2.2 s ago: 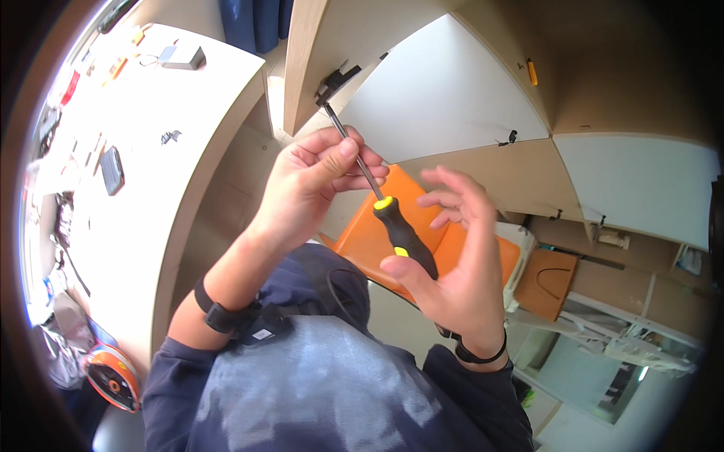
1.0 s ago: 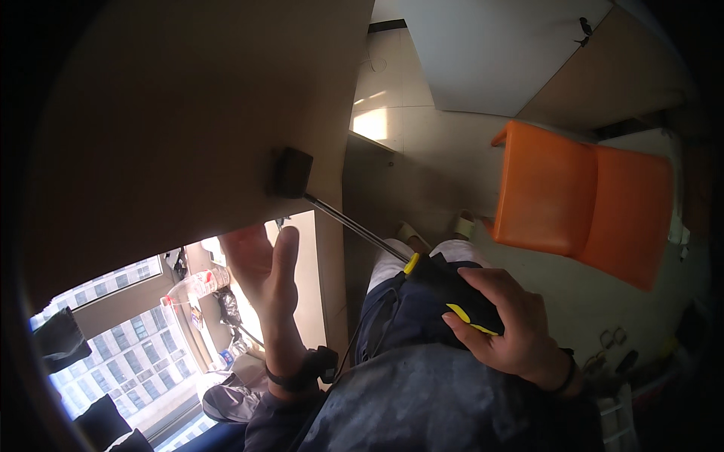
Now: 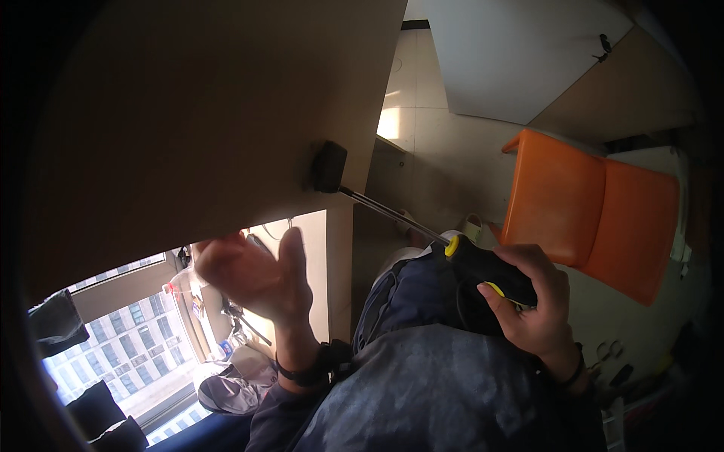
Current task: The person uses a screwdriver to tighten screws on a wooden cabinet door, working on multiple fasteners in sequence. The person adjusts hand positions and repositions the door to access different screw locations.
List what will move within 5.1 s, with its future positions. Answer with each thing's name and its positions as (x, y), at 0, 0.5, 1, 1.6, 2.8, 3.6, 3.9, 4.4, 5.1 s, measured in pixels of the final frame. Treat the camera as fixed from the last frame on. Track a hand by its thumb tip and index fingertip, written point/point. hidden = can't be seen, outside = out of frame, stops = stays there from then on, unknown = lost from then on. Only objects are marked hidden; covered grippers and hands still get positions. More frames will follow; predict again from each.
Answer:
black and yellow screwdriver: (454, 246) (435, 264) (424, 267) (423, 287) (458, 268) (465, 266) (478, 254) (377, 179) (384, 167)
wooden cabinet door: (215, 119) (166, 145) (190, 112) (178, 127) (193, 123) (187, 128) (179, 141) (179, 111) (187, 113)
left hand: (275, 236)/(219, 245) (256, 241)/(291, 164) (299, 232)/(313, 160) (302, 260)/(301, 193) (311, 247)/(320, 179) (292, 238)/(309, 181) (279, 253)/(294, 194) (300, 249)/(295, 187) (307, 237)/(306, 184)
right hand: (483, 288)/(496, 251) (468, 308)/(479, 274) (464, 310)/(475, 273) (466, 315)/(477, 292) (492, 298)/(507, 271) (504, 296)/(514, 266) (489, 301)/(496, 273) (322, 243)/(343, 230) (325, 235)/(350, 215)

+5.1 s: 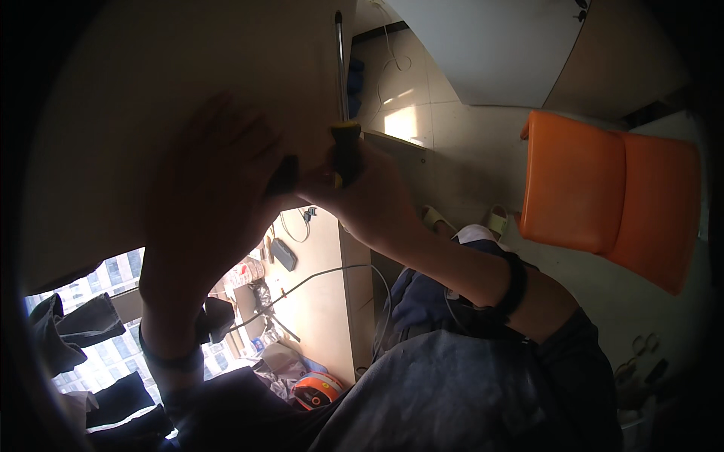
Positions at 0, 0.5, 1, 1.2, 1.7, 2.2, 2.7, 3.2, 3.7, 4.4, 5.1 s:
black and yellow screwdriver: (345, 129) (404, 123) (401, 92) (409, 89) (424, 135) (430, 248) (446, 248) (455, 212) (435, 145) (435, 144) (434, 129)
wooden cabinet door: (198, 113) (205, 106) (241, 44) stops
small metal screw: hidden (347, 186) (349, 156) (333, 171) (289, 215) (247, 262) (266, 251) (316, 165) (281, 149) (287, 152) (289, 149)
left hand: (287, 191)/(280, 147) (280, 200)/(279, 162) (315, 171)/(316, 151) (343, 168)/(343, 144) (373, 232)/(366, 224) (260, 251)/(271, 244) (280, 236)/(299, 221) (341, 160)/(368, 146) (307, 139)/(322, 118) (313, 143)/(328, 125) (310, 145)/(326, 114)
right hand: (299, 187)/(324, 174) (349, 186)/(370, 168) (362, 159)/(380, 139) (375, 151)/(393, 133) (383, 217)/(405, 189) (425, 281)/(443, 263) (439, 279)/(457, 266) (481, 233)/(483, 213) (536, 176)/(538, 130) (536, 166)/(536, 125) (526, 133)/(530, 103)

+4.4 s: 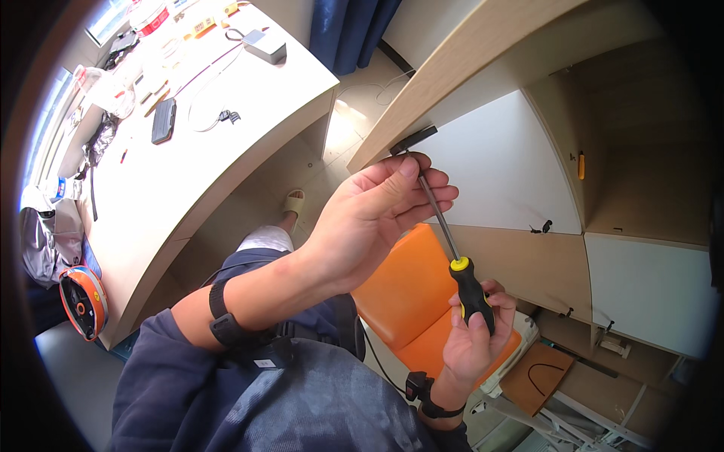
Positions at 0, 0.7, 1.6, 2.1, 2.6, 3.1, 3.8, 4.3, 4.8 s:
black and yellow screwdriver: (459, 264) (463, 252) (465, 244) (461, 244) (457, 240) (460, 238) (461, 234) (448, 246) (442, 254)
left hand: (405, 158)/(427, 166) (402, 156)/(431, 154) (393, 149)/(421, 150) (397, 145)/(418, 149) (395, 153)/(424, 152) (419, 166)/(436, 173) (428, 176)/(442, 189) (421, 178)/(444, 184) (416, 188)/(439, 198)
right hand: (474, 315)/(492, 298) (481, 294)/(494, 281) (466, 280)/(495, 269) (462, 281)/(491, 270) (457, 278)/(485, 268) (461, 290)/(502, 268) (501, 304)/(491, 274) (494, 300)/(460, 295) (448, 299)/(464, 280)

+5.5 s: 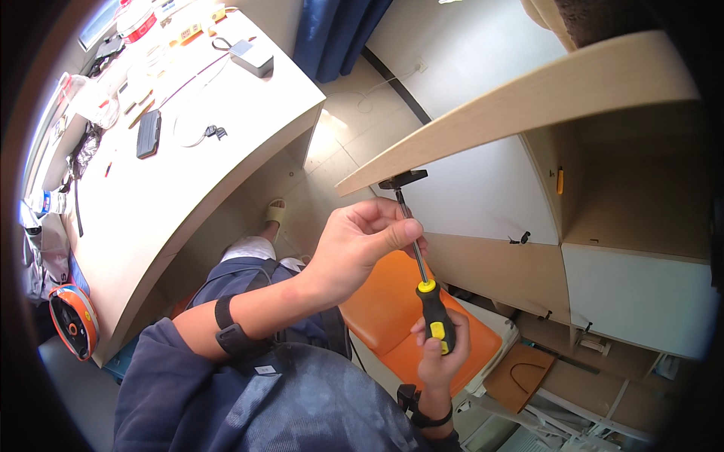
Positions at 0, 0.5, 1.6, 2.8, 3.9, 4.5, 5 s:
black and yellow screwdriver: (427, 287) (425, 283) (424, 283) (411, 279) (438, 277) (446, 264) (441, 268)
wooden cabinet door: (509, 107) (509, 107) (509, 107) (509, 107) (417, 49) (450, 55) (440, 58)
left hand: (411, 223)/(419, 234) (413, 216)/(416, 225) (404, 205)/(413, 212) (324, 125)/(341, 96) (357, 171)/(369, 155) (371, 187)/(375, 155) (390, 167)/(389, 138)
right hand: (429, 334)/(437, 312) (433, 345)/(447, 316) (407, 338)/(440, 311) (410, 321)/(425, 307) (446, 311)/(459, 297) (449, 293)/(483, 285) (444, 308)/(487, 287)

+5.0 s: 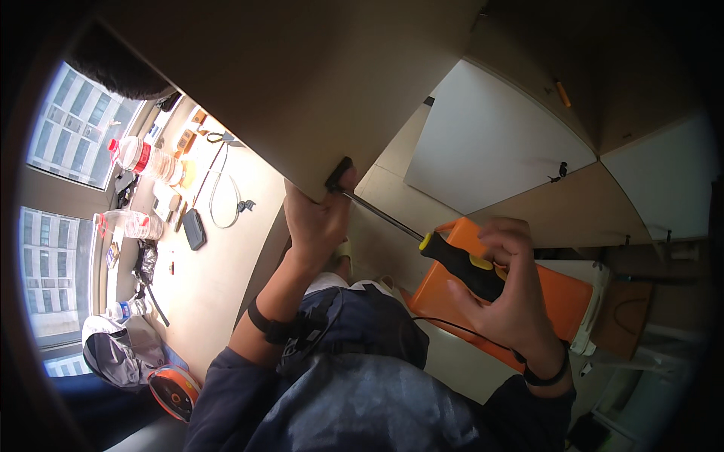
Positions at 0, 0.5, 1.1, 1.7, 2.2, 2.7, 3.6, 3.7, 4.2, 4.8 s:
wooden cabinet door: (305, 79) (310, 82) (313, 84) (318, 85) (321, 85) (313, 84) (314, 86) (311, 89) (307, 88) (319, 89)
right hand: (451, 280)/(483, 243) (447, 280)/(474, 259) (447, 279)/(466, 257) (447, 277)/(469, 265) (453, 275)/(478, 257) (467, 284)/(458, 273) (451, 283)/(469, 274) (444, 284)/(464, 277) (450, 270)/(463, 276) (449, 259)/(450, 264)

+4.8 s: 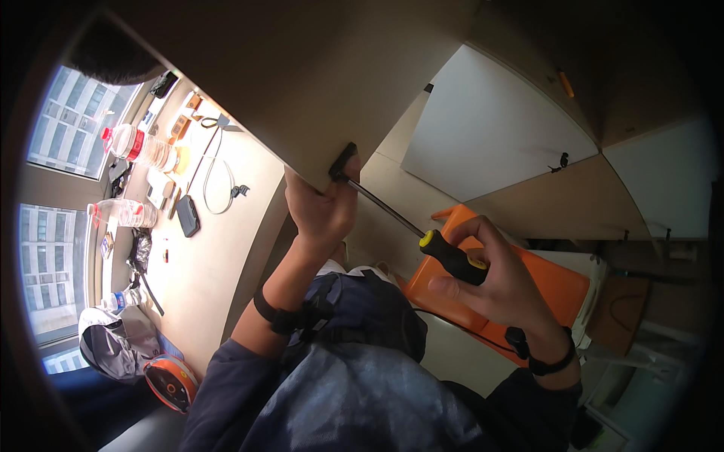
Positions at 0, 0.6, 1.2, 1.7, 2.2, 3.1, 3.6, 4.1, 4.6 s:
black and yellow screwdriver: (428, 238) (422, 243) (425, 245) (458, 222) (458, 211) (574, 88) (557, 68) (535, 119) (457, 261)
wooden cabinet door: (311, 68) (310, 70) (320, 75) (319, 75) (312, 63) (250, 46) stops
left hand: (344, 162)/(328, 148) (346, 158)/(329, 147) (351, 161)/(331, 149) (356, 161)/(330, 145) (363, 166)/(331, 145) (250, 232)/(193, 180) (220, 252)/(172, 219) (321, 310)/(316, 298) (407, 301)/(421, 287)
right hand: (446, 246)/(446, 251) (439, 257)/(438, 267) (450, 254)/(447, 277) (441, 263)/(456, 262) (428, 243)/(441, 246) (557, 98)/(560, 102) (546, 80)/(555, 81) (509, 137)/(515, 131) (420, 306)/(440, 290)

